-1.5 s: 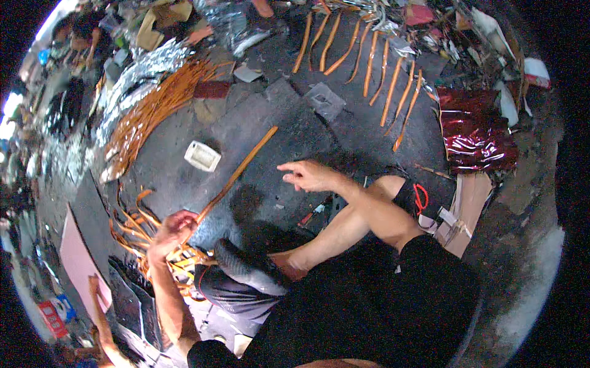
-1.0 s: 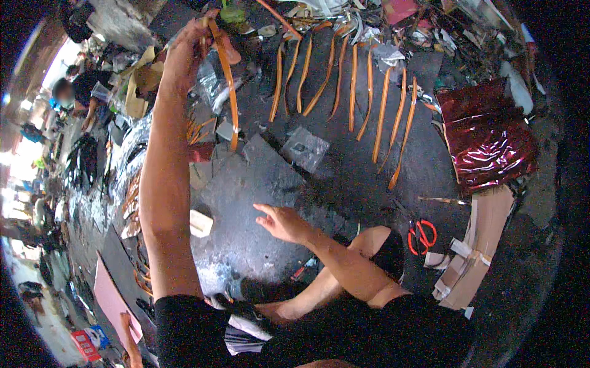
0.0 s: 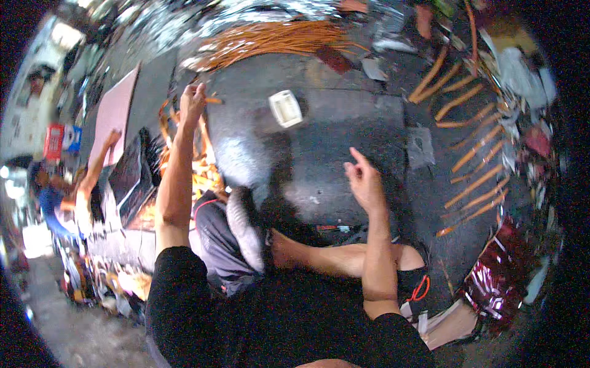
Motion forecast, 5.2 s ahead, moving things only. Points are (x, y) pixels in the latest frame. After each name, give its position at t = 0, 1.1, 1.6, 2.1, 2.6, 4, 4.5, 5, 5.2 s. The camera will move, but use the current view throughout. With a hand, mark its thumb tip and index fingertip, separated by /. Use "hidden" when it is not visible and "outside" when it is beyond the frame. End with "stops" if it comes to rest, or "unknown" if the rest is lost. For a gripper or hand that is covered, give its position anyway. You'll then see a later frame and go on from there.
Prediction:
orange leather strip: (203, 124) (200, 155) (314, 139) (335, 133) (331, 132) (309, 139) (403, 91) (410, 71) (412, 68)
left hand: (203, 82)/(202, 91) (200, 154)/(201, 158) (290, 146)/(291, 143) (287, 146)/(293, 140) (286, 144)/(293, 138) (241, 154)/(244, 149) (396, 13)/(402, 19) (427, 32)/(422, 30) (389, 71)/(384, 66)
right hand: (347, 166)/(352, 149) (222, 157)/(215, 136) (335, 125)/(341, 109) (278, 130)/(291, 116) (368, 146)/(375, 129) (332, 174)/(334, 161) (349, 168)/(354, 152) (359, 159)/(367, 146) (359, 158)/(368, 145)

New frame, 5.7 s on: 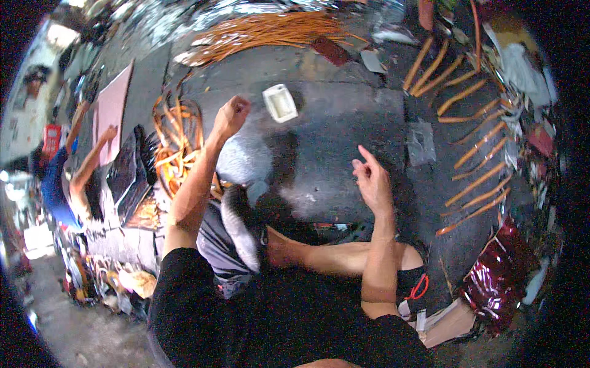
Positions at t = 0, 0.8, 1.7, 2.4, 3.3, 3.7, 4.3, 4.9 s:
orange leather strip: hidden hidden (298, 147) (305, 131) (323, 131) (320, 128) (282, 136) (301, 133)
left hand: (249, 107)/(245, 106) (172, 118)/(177, 118) (280, 146)/(280, 147) (281, 138)/(282, 137) (276, 137)/(282, 135) (270, 137)/(277, 136) (227, 147)/(230, 145) (244, 145)/(245, 141)
right hand: (356, 163)/(361, 148) (320, 173)/(319, 158) (328, 134)/(331, 115) (340, 117)/(350, 99) (378, 136)/(383, 120) (369, 139)/(373, 120) (267, 159)/(262, 138) (279, 165)/(275, 152)

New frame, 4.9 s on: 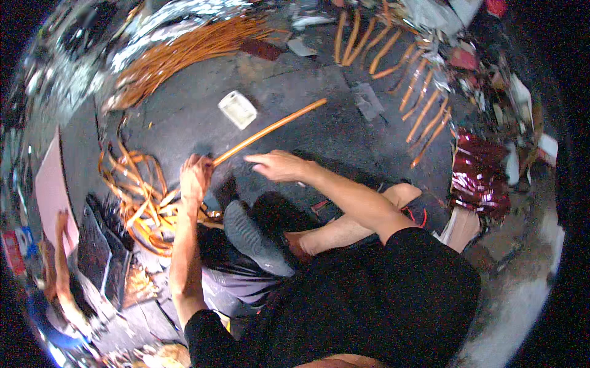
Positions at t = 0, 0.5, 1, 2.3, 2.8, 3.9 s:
orange leather strip: (268, 130) (307, 103) outside (291, 63) stops
orange leather strip: hidden hidden hidden hidden (219, 171) (270, 133)
left hand: (210, 166)/(209, 162) (235, 104)/(238, 96) outside (123, 168)/(123, 168) (187, 186)/(186, 189) (244, 147)/(243, 145)
right hand: (255, 169)/(246, 159) (319, 152)/(315, 136) (326, 137)/(325, 123) (289, 165)/(280, 151) (247, 159)/(230, 147) (263, 117)/(266, 109)

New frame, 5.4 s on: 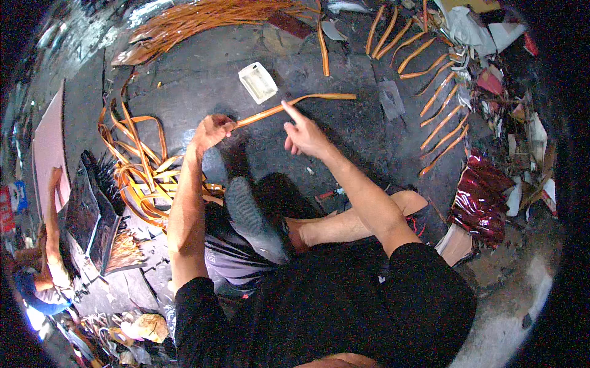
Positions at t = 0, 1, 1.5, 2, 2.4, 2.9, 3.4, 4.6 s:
orange leather strip: (288, 104) (294, 105) (282, 102) (341, 125) outside (295, 15) (313, 43) (313, 43)
left hand: (232, 125)/(231, 127) (219, 136)/(219, 131) (210, 134)/(208, 132) (256, 125)/(252, 127) outside (276, 38)/(275, 40) (191, 118)/(184, 115) (208, 153)/(208, 154)
right hand: (285, 125)/(284, 103) (323, 139)/(317, 125) (337, 132)/(335, 119) (342, 129)/(341, 115) (345, 125)/(345, 111) (338, 125)/(338, 108) (343, 131)/(341, 116) (303, 138)/(290, 125)

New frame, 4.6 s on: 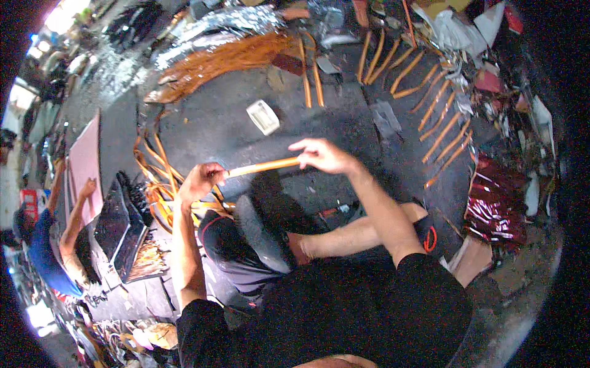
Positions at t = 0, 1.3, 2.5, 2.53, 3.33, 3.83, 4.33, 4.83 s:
orange leather strip: (263, 167) (313, 134) (292, 144) (292, 144) (299, 139) (286, 146) (299, 139) (373, 126)
left hand: (223, 174)/(224, 175) (266, 155)/(268, 151) (238, 159)/(240, 160) (236, 161)/(238, 161) (244, 160)/(249, 158) (207, 163)/(209, 161) (240, 163)/(238, 161) (332, 111)/(329, 112)
right hand: (299, 159)/(289, 150) (268, 130)/(275, 123) (264, 168)/(262, 149) (259, 167)/(257, 148) (310, 156)/(312, 135) (246, 183)/(230, 163) (319, 174)/(314, 160) (298, 177)/(299, 164)

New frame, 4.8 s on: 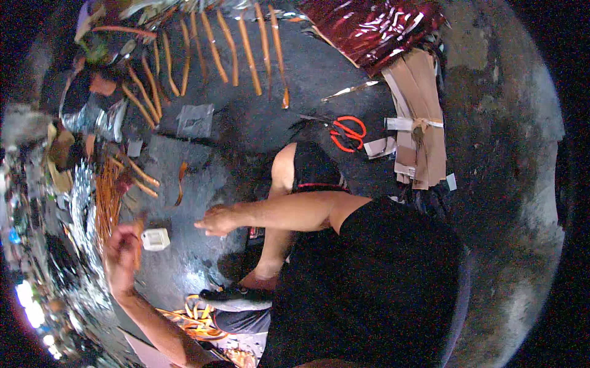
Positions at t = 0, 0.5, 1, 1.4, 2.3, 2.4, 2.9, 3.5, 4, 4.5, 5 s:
orange leather strip: (147, 213) outside (329, 83) stops
orange leather strip: hidden hidden hidden hidden hidden hidden (156, 313) (178, 254) (187, 228) (182, 224) (186, 214)
left hand: (131, 243)/(135, 237) outside (294, 117)/(285, 114) (151, 219)/(153, 221) (172, 313)/(174, 315) (168, 307)/(172, 311) (155, 317)/(157, 316) (177, 283)/(180, 282) (186, 256)/(184, 251) stops
right hand: (211, 235)/(203, 225) (196, 231)/(189, 220) (202, 235)/(193, 224) (210, 227)/(197, 215) (218, 218)/(208, 214) (215, 222)/(204, 218) (198, 252)/(187, 247) (180, 222)/(170, 223) (171, 247)/(156, 233) (160, 233)/(162, 223) (203, 182)/(193, 169)

